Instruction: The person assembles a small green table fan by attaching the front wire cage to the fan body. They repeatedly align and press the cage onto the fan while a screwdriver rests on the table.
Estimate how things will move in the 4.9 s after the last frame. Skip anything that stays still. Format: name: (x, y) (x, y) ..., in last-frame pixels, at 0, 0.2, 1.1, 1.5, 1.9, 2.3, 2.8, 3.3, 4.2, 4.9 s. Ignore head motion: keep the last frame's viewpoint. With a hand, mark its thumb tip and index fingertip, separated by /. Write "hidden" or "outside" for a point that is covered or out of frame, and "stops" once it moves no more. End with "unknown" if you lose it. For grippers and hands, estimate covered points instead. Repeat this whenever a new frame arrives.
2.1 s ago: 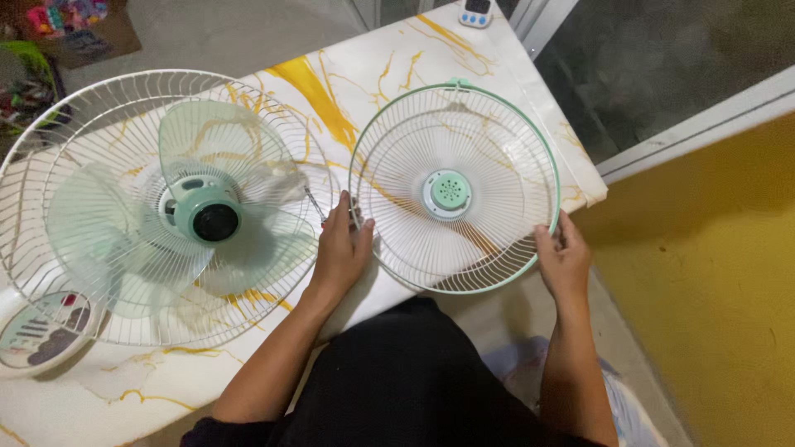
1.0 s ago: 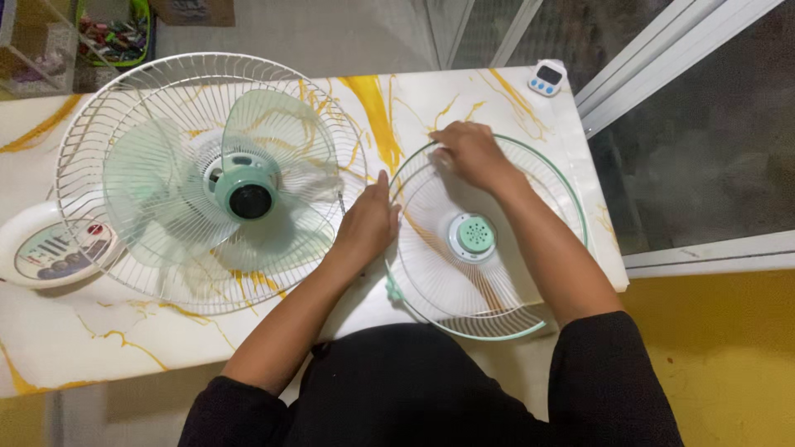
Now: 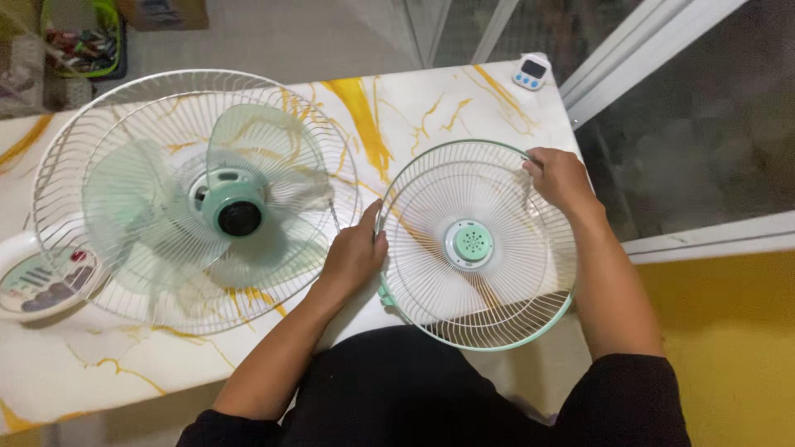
round white wire fan cage with green rim: (472, 242) (475, 244) (482, 244) (490, 247) (508, 254) (528, 256) (521, 252) (519, 233) (523, 213) (509, 221)
left hand: (385, 236)/(377, 200) (388, 246)/(373, 205) (405, 336)/(414, 317) (416, 317)/(414, 316) (442, 330)/(449, 329) (450, 329)/(464, 321) (447, 324)/(461, 318) (460, 316)/(464, 306) (484, 282)/(489, 266) (438, 157)/(431, 160)
right hand: (526, 165)/(530, 157) (551, 186)/(560, 175) (438, 344)/(442, 325) (448, 351)/(448, 337) (464, 352)/(468, 338) (480, 348)/(484, 337) (497, 349)/(500, 340) (510, 332)/(513, 321) (561, 289)/(571, 278) (603, 256)/(606, 243)

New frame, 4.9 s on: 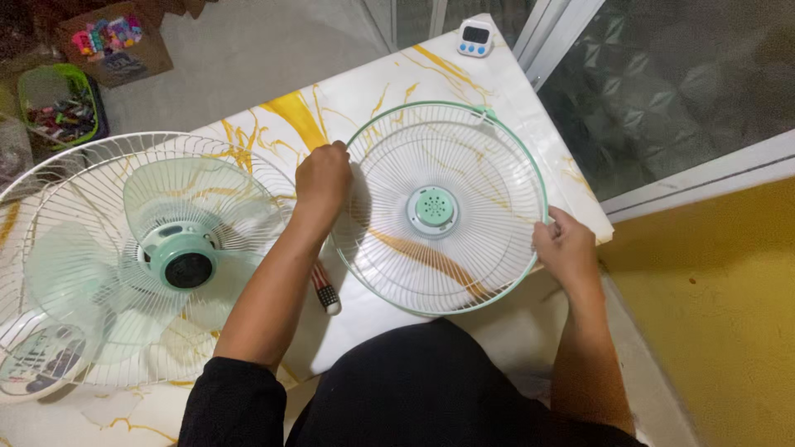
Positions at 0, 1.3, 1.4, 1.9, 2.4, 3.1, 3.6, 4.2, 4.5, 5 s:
round white wire fan cage with green rim: (434, 207) (421, 206) (423, 213) (421, 228) (419, 233) (423, 225) (432, 222) (427, 232) (426, 230) (413, 227)
left hand: (344, 156)/(339, 160) (326, 164)/(325, 139) (327, 167)/(332, 141) (336, 174)/(334, 143) (325, 187)/(329, 158) (330, 182)/(328, 160) (348, 173)/(349, 147) (338, 183)/(337, 159) (342, 178)/(346, 151) (340, 268)/(351, 247)
right hand: (539, 224)/(543, 209) (506, 155)/(515, 159) (500, 158)/(508, 157) (487, 170)/(500, 138) (357, 152)/(344, 152) (422, 126)/(423, 114) (400, 132)/(401, 125) (450, 139)/(458, 135) (446, 135)/(449, 133) (439, 292)/(425, 273)

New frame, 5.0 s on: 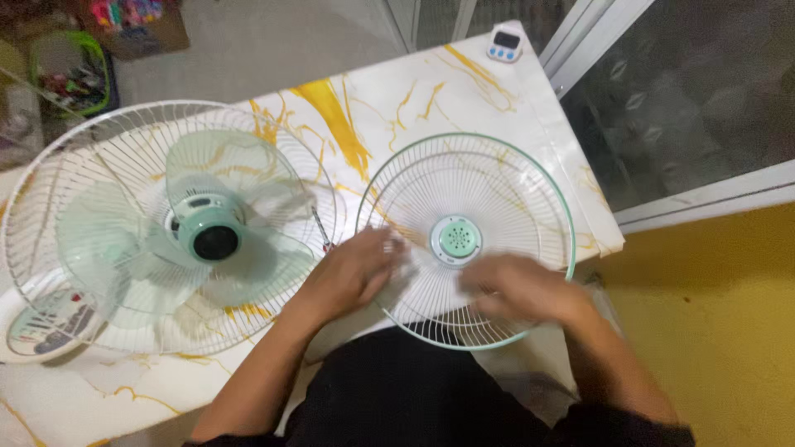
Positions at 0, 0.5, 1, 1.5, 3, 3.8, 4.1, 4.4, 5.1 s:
round white wire fan cage with green rim: (458, 238) (443, 245) (430, 247) (442, 245) (449, 246) (439, 245) (440, 244) (452, 236) (446, 238)
left hand: (386, 273)/(398, 254) (383, 322)/(387, 321) (373, 330)/(376, 328) (366, 288)/(336, 241) (355, 241)/(350, 195) (343, 256)/(329, 214) (350, 270)/(318, 231) (382, 216)/(371, 181) (383, 154)/(386, 152)
right hand: (479, 304)/(465, 285) (451, 349)/(449, 331) (429, 353)/(433, 344) (517, 310)/(545, 279) (395, 158)/(394, 154) (461, 140)/(460, 133) (527, 193)/(526, 181) (489, 141)/(489, 131) (462, 140)/(460, 133)

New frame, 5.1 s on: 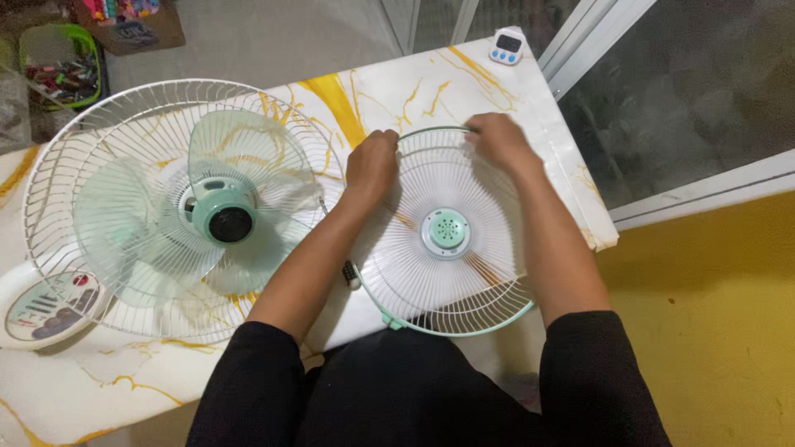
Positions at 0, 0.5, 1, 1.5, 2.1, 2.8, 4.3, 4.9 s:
round white wire fan cage with green rim: (447, 231) (445, 234) (445, 228) (463, 224) (456, 233) (442, 228) (434, 228) (446, 233)
left hand: (390, 148)/(392, 146) (409, 147)/(411, 146) (388, 148)/(386, 148) (409, 199)/(400, 156) (403, 188)/(391, 153) (369, 327)/(379, 309) (403, 339)/(405, 329) (368, 261)/(359, 224)
right hand: (465, 138)/(463, 132) (493, 157)/(489, 150) (528, 185)/(530, 162) (524, 157)/(523, 151) (439, 185)/(451, 140) (501, 339)/(492, 324) (536, 215)/(540, 211) (548, 218)/(556, 208)

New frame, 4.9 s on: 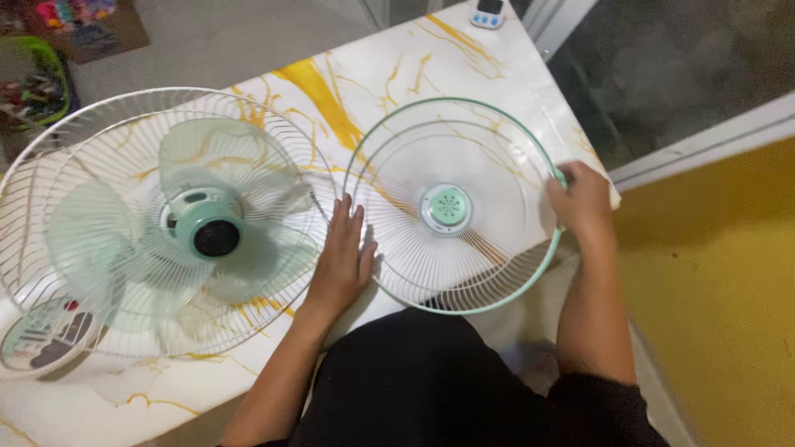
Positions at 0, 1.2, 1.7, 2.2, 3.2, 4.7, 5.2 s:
round white wire fan cage with green rim: (450, 206) (456, 206) (459, 207) (458, 212) (461, 213) (477, 202) (492, 211)
left hand: (375, 243)/(362, 207) (360, 231)/(382, 196) (362, 232)/(384, 198) (361, 231)/(385, 198) (368, 214)/(370, 183) (423, 283)/(421, 267) (446, 195)/(443, 163)
right hand: (551, 180)/(558, 168) (520, 134)/(527, 127) (474, 111)/(477, 105) (432, 116)/(431, 110) (385, 149)/(382, 144) (538, 296)/(558, 273) (588, 227)/(604, 214)

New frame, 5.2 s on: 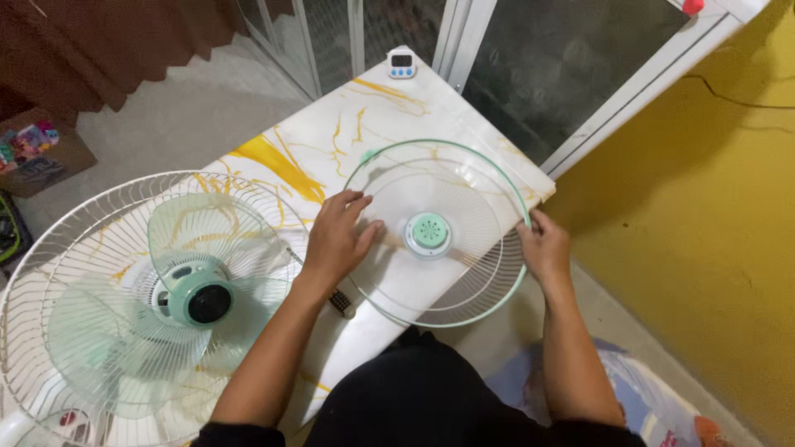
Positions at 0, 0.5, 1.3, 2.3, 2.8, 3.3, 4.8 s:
round white wire fan cage with green rim: (429, 231) (418, 234) (409, 232) (404, 232) (393, 236) (392, 243) (407, 237)
left hand: (379, 226)/(368, 199) (389, 160)/(384, 139) (365, 151)/(369, 151) (363, 321)/(370, 298) (366, 337)/(366, 330) (360, 331)/(361, 319) (372, 152)/(369, 155)
right hand: (520, 226)/(531, 211) (463, 162)/(464, 160) (438, 147)/(438, 147) (492, 249)/(509, 227) (396, 339)/(397, 330) (391, 339)/(389, 330) (437, 155)/(439, 155)

